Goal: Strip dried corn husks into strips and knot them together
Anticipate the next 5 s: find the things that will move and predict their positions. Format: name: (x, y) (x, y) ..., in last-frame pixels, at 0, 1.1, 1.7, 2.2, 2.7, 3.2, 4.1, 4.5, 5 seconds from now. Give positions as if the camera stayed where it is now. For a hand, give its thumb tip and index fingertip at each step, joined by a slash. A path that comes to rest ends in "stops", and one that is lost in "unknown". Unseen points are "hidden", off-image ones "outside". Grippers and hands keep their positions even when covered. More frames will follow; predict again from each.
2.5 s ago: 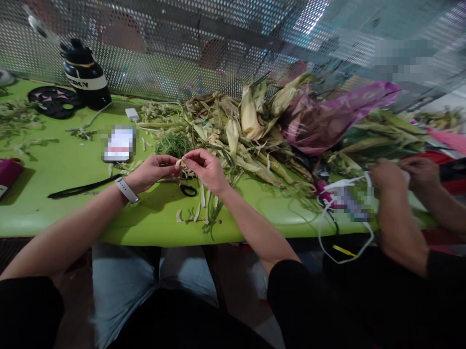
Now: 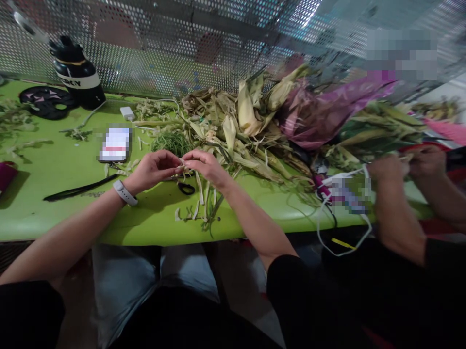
thin knotted corn husk strip: (183, 168) (185, 172) (184, 167) (183, 167) (173, 150) (174, 150) (174, 155) (181, 171) (181, 170)
left hand: (183, 173)/(179, 166) (184, 179)/(185, 180) (185, 169)/(182, 177) (185, 170)/(181, 175) (176, 158)/(183, 150) (178, 157)/(184, 151) (176, 157)/(175, 158) (182, 178)/(184, 156) (182, 169)/(182, 170)
right hand: (181, 162)/(182, 165) (180, 158)/(181, 159) (190, 148)/(193, 166) (185, 153)/(195, 167) (176, 164)/(178, 171) (176, 163)/(177, 168) (183, 158)/(188, 166) (185, 158)/(186, 163) (180, 157)/(184, 161)

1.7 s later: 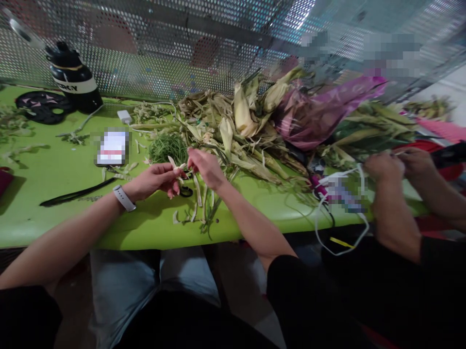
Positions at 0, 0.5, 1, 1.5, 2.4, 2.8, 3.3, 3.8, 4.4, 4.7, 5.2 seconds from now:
thin knotted corn husk strip: (181, 170) (180, 169) (170, 153) (171, 153) (171, 158) (178, 173) (179, 172) (179, 176) (174, 171) (175, 168) (172, 161)
left hand: (183, 172)/(180, 179) (182, 173)/(178, 177) (173, 160)/(180, 153) (175, 160)/(181, 154) (173, 160)/(172, 161) (180, 180)/(181, 159) (179, 172)/(179, 172) (184, 178)/(180, 186) (179, 166)/(178, 172) (180, 169)/(177, 177) (174, 160)/(175, 162)
right hand: (187, 150)/(190, 169) (182, 155)/(193, 169) (174, 167)/(176, 173) (173, 166)/(175, 171) (180, 160)/(186, 169) (182, 160)/(184, 165) (177, 160)/(181, 164) (175, 159)/(180, 164) (178, 161)/(186, 173) (179, 157)/(187, 169) (174, 165)/(179, 172)

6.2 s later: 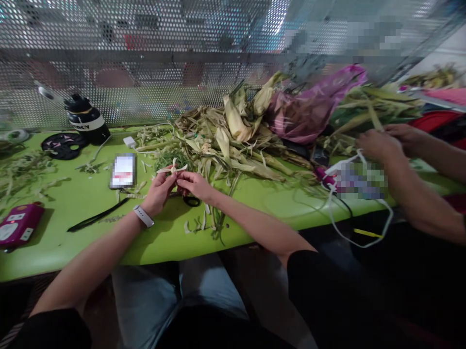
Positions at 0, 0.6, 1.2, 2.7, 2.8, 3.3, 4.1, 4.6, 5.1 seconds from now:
thin knotted corn husk strip: (174, 171) (173, 171) (171, 174) (188, 191) (186, 189) (182, 181) (175, 172) stops
left hand: (177, 174)/(176, 168) (175, 173)/(176, 167) (171, 170)/(173, 172) (193, 193)/(193, 201) (190, 189)/(194, 195) (184, 181)/(184, 186) (178, 177)/(183, 171) (179, 178)/(182, 171) (177, 174)/(179, 174)
right hand: (173, 182)/(177, 185) (176, 181)/(181, 184) (174, 183)/(180, 188) (178, 173)/(181, 177) (181, 170)/(183, 174) (182, 171)/(193, 183) (172, 186)/(178, 189) (172, 192)/(180, 194) (182, 174)/(185, 179)

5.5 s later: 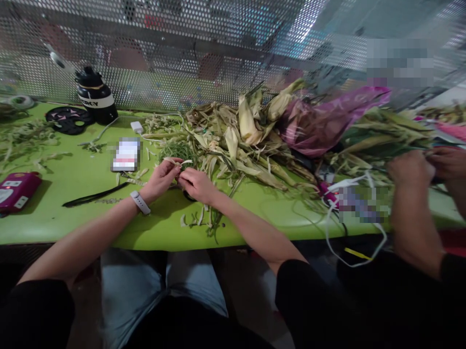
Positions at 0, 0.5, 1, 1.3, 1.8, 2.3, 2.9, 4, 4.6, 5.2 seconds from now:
thin knotted corn husk strip: (180, 165) (184, 164) (191, 174) (192, 174) (188, 170) (186, 170) (181, 167) (181, 167) (184, 167) (188, 169)
left hand: (183, 168)/(184, 165) (185, 170)/(183, 165) (190, 177)/(190, 175) (189, 175)/(189, 174) (185, 167)/(182, 169) (184, 167)/(177, 172) (183, 161)/(177, 179) (181, 166)/(174, 179) (185, 173)/(182, 181) (186, 172)/(182, 174)
right hand: (178, 180)/(183, 186) (186, 166)/(194, 176) (191, 163)/(198, 176) (196, 163)/(200, 176) (187, 163)/(195, 175) (190, 162)/(191, 174) (184, 168)/(189, 178) (184, 166)/(190, 178) (186, 164)/(192, 177) (187, 167)/(193, 180)

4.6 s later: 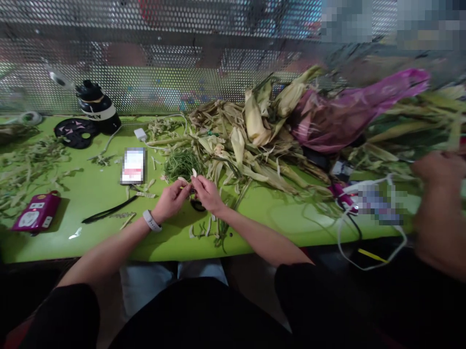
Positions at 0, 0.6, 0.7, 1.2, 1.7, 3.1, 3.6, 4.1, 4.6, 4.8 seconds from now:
thin knotted corn husk strip: (189, 181) (194, 184) (192, 186) (189, 186) (185, 182) (170, 178) hidden hidden hidden hidden
left hand: (191, 188)/(189, 194) (192, 190)/(188, 188) (194, 192)/(192, 184) (187, 184)/(192, 185) (187, 181)/(186, 182) (170, 166)/(174, 169) (173, 170)/(175, 169) (173, 170)/(177, 170) (171, 168)/(173, 164) (173, 168)/(175, 165)
right hand: (192, 178)/(198, 190) (193, 182)/(199, 192) (193, 183)/(197, 193) (191, 185)/(195, 188) (191, 183)/(190, 179) (211, 156)/(209, 159) (223, 129)/(220, 130) (227, 127)/(225, 128) (236, 130)/(234, 118) (208, 138)/(203, 134)

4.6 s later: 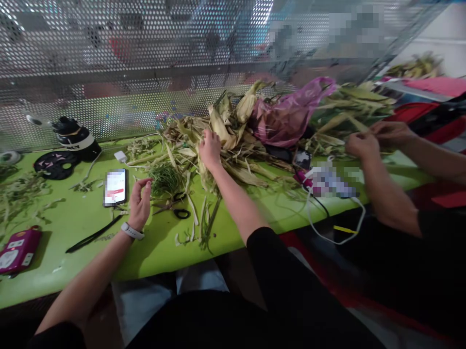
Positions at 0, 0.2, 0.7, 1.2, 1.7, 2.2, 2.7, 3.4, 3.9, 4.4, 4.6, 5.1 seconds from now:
long tapered corn husk: (173, 158) (173, 158) (179, 146) (178, 157) (183, 156) (176, 159) (184, 158) (181, 173) (190, 171) stops
left hand: (150, 184)/(152, 181) (152, 184)/(154, 181) (158, 189)/(159, 183) (188, 174)/(183, 179) (180, 176)/(180, 184) (175, 176)/(175, 180) (174, 175)/(175, 182) (188, 180)/(185, 185) (178, 168)/(179, 169) unknown
right hand: (205, 143)/(201, 133) (183, 153)/(179, 150) (182, 150)/(181, 152) (181, 167)/(184, 166) (176, 170)/(183, 175) (178, 169)/(183, 169) (178, 170)/(185, 171) (212, 159)/(217, 154) (207, 154)/(209, 150) (202, 157)/(200, 156) (200, 158)/(198, 157) (190, 165)/(188, 167)

